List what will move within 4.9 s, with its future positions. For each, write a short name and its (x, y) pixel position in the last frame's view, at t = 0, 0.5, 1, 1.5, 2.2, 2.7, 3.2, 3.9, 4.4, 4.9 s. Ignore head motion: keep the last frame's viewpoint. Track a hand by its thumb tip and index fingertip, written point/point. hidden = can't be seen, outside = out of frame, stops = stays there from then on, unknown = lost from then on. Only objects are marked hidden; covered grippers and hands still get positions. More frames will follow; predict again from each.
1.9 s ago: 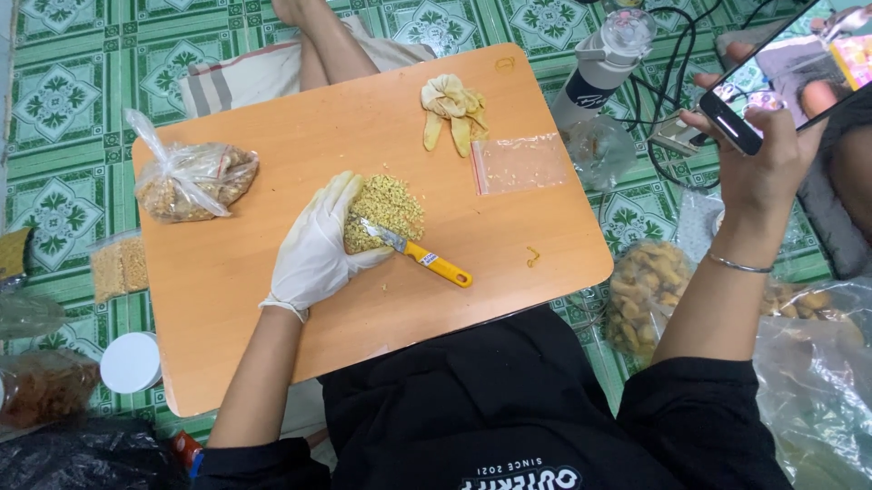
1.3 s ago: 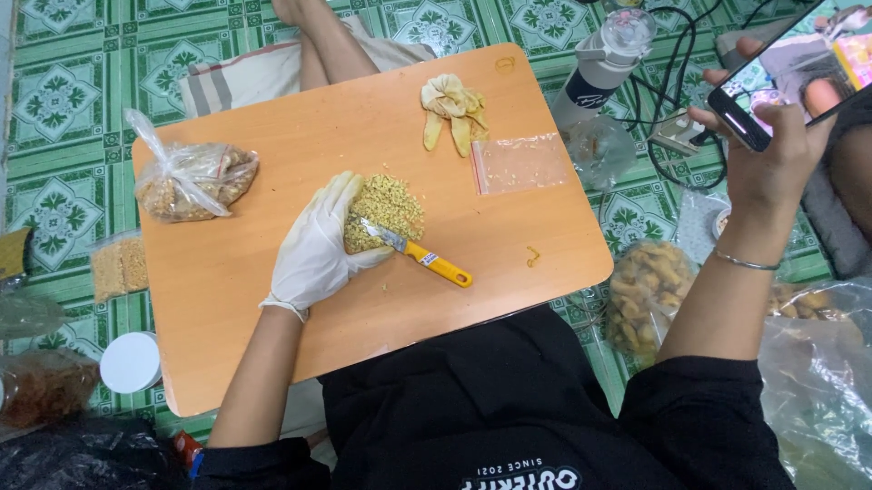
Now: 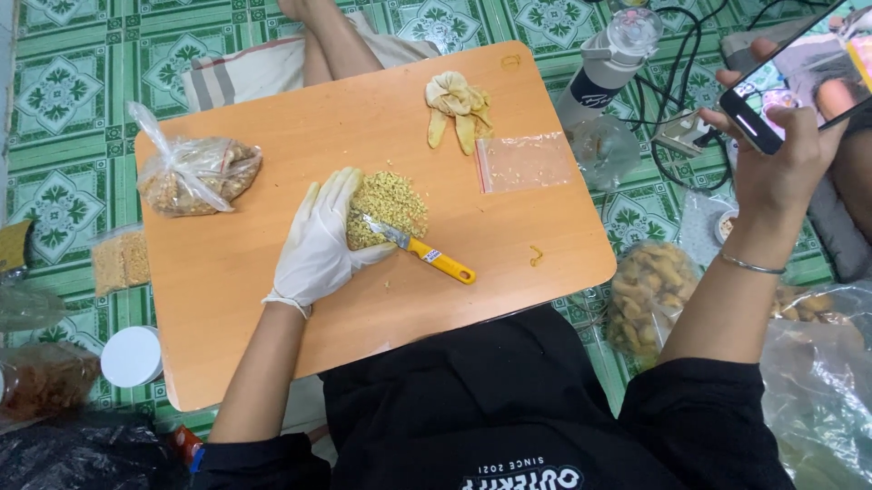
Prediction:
black smartphone: (817, 65) (820, 66) (823, 66) (837, 62) (847, 60) (849, 60) (853, 61) (860, 48) (866, 46) (866, 44)
right hand: (779, 109)/(828, 43) (776, 112)/(828, 49) (781, 110)/(836, 51) (790, 109)/(845, 49) (799, 107)/(856, 39) (800, 108)/(853, 41) (800, 106)/(853, 36) (795, 113)/(846, 27) (795, 108)/(854, 28) (804, 99)/(860, 12)

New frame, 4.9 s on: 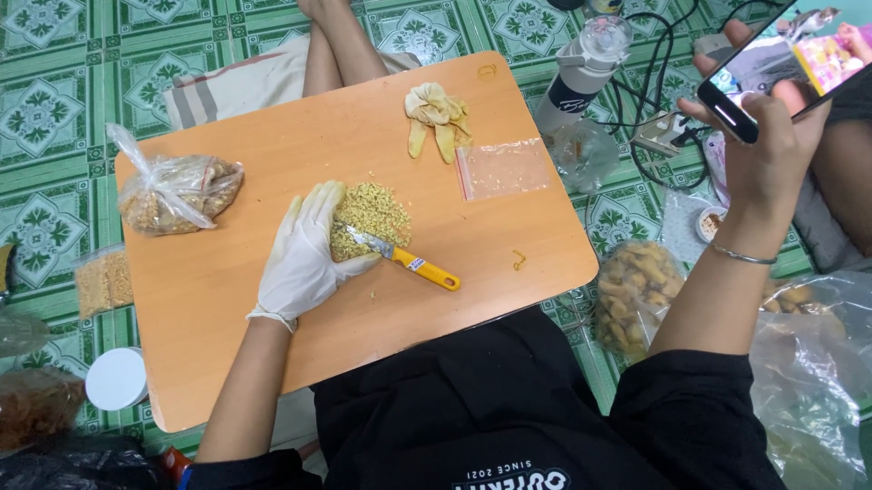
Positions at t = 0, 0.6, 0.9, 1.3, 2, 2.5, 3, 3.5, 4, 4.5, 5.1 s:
black smartphone: (800, 54) (797, 58) (798, 57) (800, 58) (801, 56) (802, 57) (803, 58) (806, 59) (804, 58) (795, 61) (761, 86)
right hand: (750, 105)/(793, 25) (751, 103)/(799, 30) (753, 102)/(794, 30) (751, 103)/(797, 29) (751, 110)/(790, 30) (751, 108)/(789, 35) (752, 110)/(798, 35) (757, 110)/(801, 43) (754, 109)/(793, 37) (740, 118)/(786, 49) (699, 150)/(726, 75)

